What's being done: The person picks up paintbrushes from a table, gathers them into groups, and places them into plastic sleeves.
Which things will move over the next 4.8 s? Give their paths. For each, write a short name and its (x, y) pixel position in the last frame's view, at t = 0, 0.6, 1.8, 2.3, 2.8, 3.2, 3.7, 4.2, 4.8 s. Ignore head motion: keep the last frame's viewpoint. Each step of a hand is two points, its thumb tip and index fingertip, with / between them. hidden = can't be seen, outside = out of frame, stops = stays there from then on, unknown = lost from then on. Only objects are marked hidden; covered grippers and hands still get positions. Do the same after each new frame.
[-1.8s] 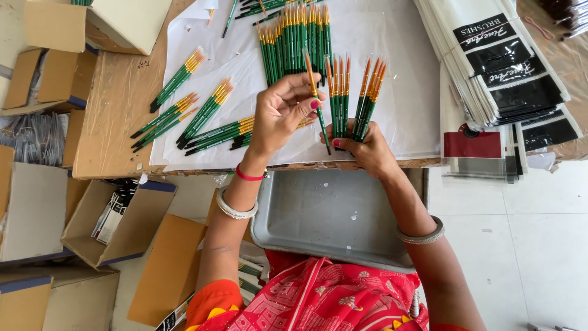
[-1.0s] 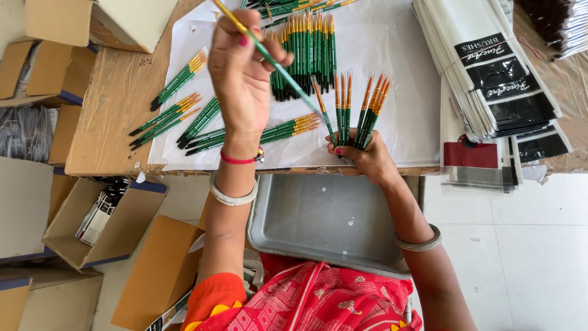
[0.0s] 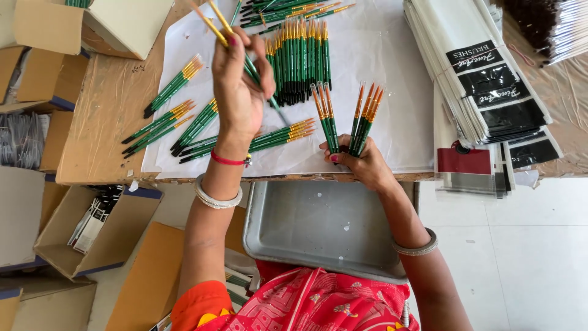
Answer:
bunch of green paintbrushes: (349, 122) (351, 112) (392, 107) (390, 110) (357, 115) (349, 112) stops
few green paintbrushes: (243, 60) (339, 134) (325, 114) hidden hidden hidden hidden hidden hidden
left hand: (228, 35)/(243, 42) (357, 133)/(359, 124) (333, 130)/(322, 123) outside (353, 111)/(372, 96) (359, 106)/(367, 96) (359, 102)/(365, 93) (349, 104)/(359, 79) (339, 102)/(348, 95)
right hand: (333, 157)/(324, 146) (341, 153)/(335, 153) (359, 139)/(349, 144) (395, 141)/(367, 147) (339, 142)/(331, 141) (337, 147)/(330, 138) stops

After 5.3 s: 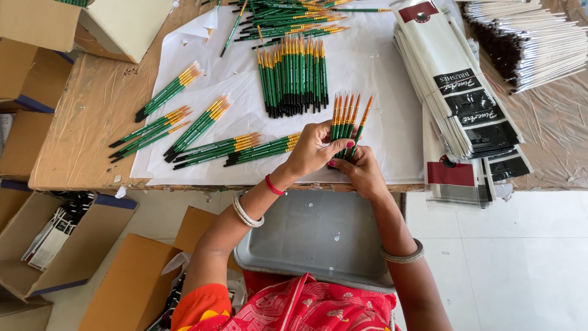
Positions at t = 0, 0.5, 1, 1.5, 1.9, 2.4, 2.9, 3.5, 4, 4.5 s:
bunch of green paintbrushes: (344, 129) (343, 129) (343, 130) (292, 139) (329, 151) (320, 156) (315, 143) (328, 147) stops
bunch of green paintbrushes: hidden hidden hidden hidden hidden (325, 79) (348, 48) (368, 144) (361, 137) (362, 139)
single green paintbrush: (361, 127) (361, 128) (361, 128) (412, 127) (415, 90) hidden hidden hidden hidden hidden
left hand: (351, 142)/(355, 131) (349, 143)/(357, 132) (349, 143)/(355, 134) (298, 130)/(303, 137) (343, 162)/(321, 152) (338, 172)/(322, 146) (327, 158)/(317, 140) (324, 131)/(332, 123) (369, 132)/(369, 129) (368, 135)/(367, 130)
right hand: (332, 160)/(330, 162) (332, 159)/(335, 165) (332, 159)/(331, 163) (358, 139)/(353, 127) (408, 87)/(404, 83) (315, 76)/(340, 70) (347, 66)/(350, 67) (344, 169)/(339, 167) (339, 170)/(333, 162) (341, 173)/(335, 165)

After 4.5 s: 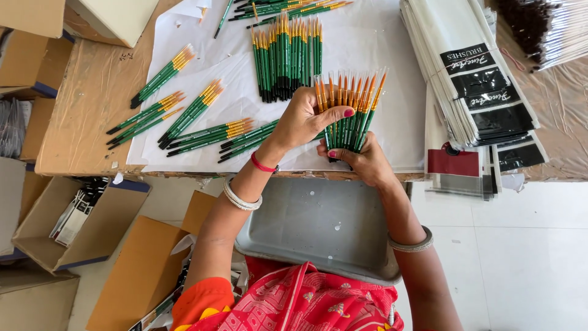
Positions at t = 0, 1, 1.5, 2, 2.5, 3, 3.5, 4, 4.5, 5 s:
bunch of green paintbrushes: (349, 116) (355, 114) (356, 114) (355, 114) (402, 120) (477, 161) (382, 140) (322, 121) (315, 122) (317, 120)
small set of green paintbrushes: hidden hidden hidden hidden (273, 114) (382, 127) (373, 128) stops
left hand: (351, 111)/(352, 105) (349, 111)/(349, 98) (344, 109)/(350, 95) (343, 108)/(348, 96) (298, 115)/(307, 114) (384, 137)/(366, 120) (319, 103)/(328, 100) (325, 125)/(327, 112) (314, 118)/(325, 107) (299, 122)/(299, 113)
right hand: (330, 152)/(325, 144) (331, 151)/(328, 140) (331, 152)/(330, 140) (331, 153)/(330, 142) (360, 131)/(354, 125) (441, 200)/(419, 166) (342, 153)/(335, 151) (311, 158)/(303, 155) (309, 161)/(304, 152) (309, 160)/(302, 149)

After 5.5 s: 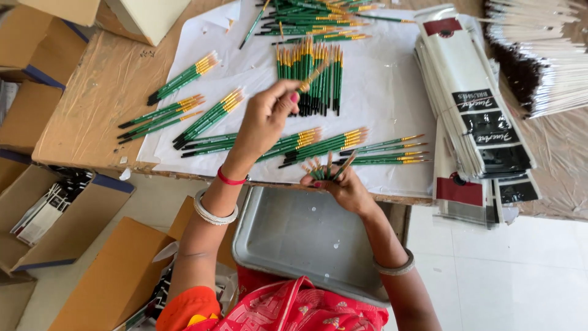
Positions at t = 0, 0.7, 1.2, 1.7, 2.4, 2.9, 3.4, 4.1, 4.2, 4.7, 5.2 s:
bunch of green paintbrushes: (329, 170) (328, 161) (331, 146) (337, 144) (325, 141) (327, 138) (325, 208) (451, 137) (460, 129) (556, 209) (442, 135)
bunch of printed plastic sleeves: (471, 97) (471, 97) (471, 97) (471, 97) (471, 97) (471, 97) (471, 97) (471, 97) (471, 97) (471, 97) (467, 34)
left hand: (297, 96)/(304, 90) (356, 15)/(364, 8) (326, 138)/(342, 136) (334, 143)/(342, 140) (336, 146)/(344, 139) (335, 145)/(341, 140) (312, 185)/(324, 187) (323, 310)/(320, 297) (319, 315)/(321, 300) (428, 124)/(434, 113) (446, 85)/(447, 75)
right hand: (317, 183)/(309, 178) (321, 184)/(311, 176) (314, 183)/(310, 174) (317, 178)/(311, 172) (312, 179)/(310, 174) (313, 176)/(310, 171) (322, 224)/(327, 224) (431, 120)/(417, 143) (433, 119)/(425, 143) (537, 185)/(510, 185) (451, 133)/(470, 102)

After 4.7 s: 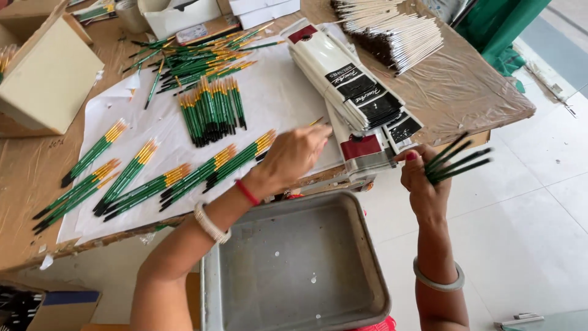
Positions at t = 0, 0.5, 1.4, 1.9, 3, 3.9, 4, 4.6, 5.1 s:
bunch of green paintbrushes: (441, 167) (346, 145) (343, 139) (392, 196) (317, 285) (353, 267) (319, 247) hidden hidden
bunch of printed plastic sleeves: (342, 75) (330, 70) (369, 51) (330, 127) (278, 285) (268, 258) (258, 265) (237, 268) (229, 305)
left hand: (326, 140)/(327, 131) (341, 109)/(339, 101) (354, 52)/(342, 54) (299, 171)/(298, 162) (284, 277)/(273, 259) (278, 277)/(279, 260) (276, 281)/(282, 264) (263, 273)/(246, 274) (261, 287)/(249, 265)
right hand: (417, 154)/(403, 163) (352, 141)/(353, 114) (350, 141)/(350, 115) (371, 210)/(337, 195) (314, 289)/(311, 285) (319, 252)/(304, 266) (267, 253)/(280, 260) (280, 268)/(289, 241) (299, 272)/(293, 258)

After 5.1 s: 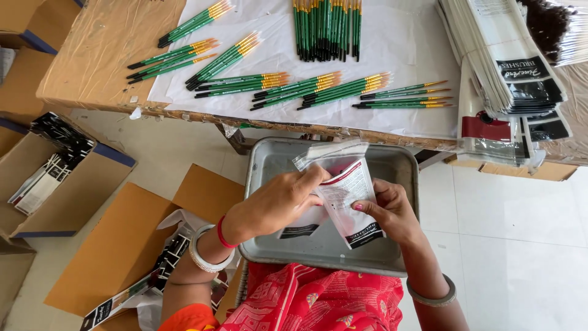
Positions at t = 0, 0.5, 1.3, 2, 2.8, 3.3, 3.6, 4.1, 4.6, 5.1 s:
small set of green paintbrushes: (402, 97) (402, 97) (394, 106) (448, 102) (373, 182) (376, 158) hidden hidden hidden hidden
bunch of printed plastic sleeves: (308, 207) (329, 180) (322, 194) (317, 175) (328, 192) (344, 190) (340, 181) (315, 174) (318, 183) (312, 203)
printed plastic brush sleeve: (351, 202) (341, 236) stops
printed plastic brush sleeve: hidden hidden hidden hidden hidden hidden hidden (343, 197) (331, 226) (331, 226)
left hand: (325, 205)/(324, 179) (331, 208)/(338, 182) (319, 204)/(325, 184) (323, 190)/(328, 174) (324, 204)/(326, 193) (342, 205)/(348, 167) (340, 192)/(329, 183) (317, 202)/(318, 183) (326, 210)/(331, 177) (319, 232)/(320, 223)
right hand: (355, 206)/(351, 191) (359, 191)/(354, 181) (395, 120)/(399, 102) (422, 92)/(414, 119) (345, 163)/(339, 166) (354, 162)/(349, 157) (414, 176)/(398, 148) (355, 208)/(353, 203) (343, 177)/(331, 183) (354, 107)/(364, 70)

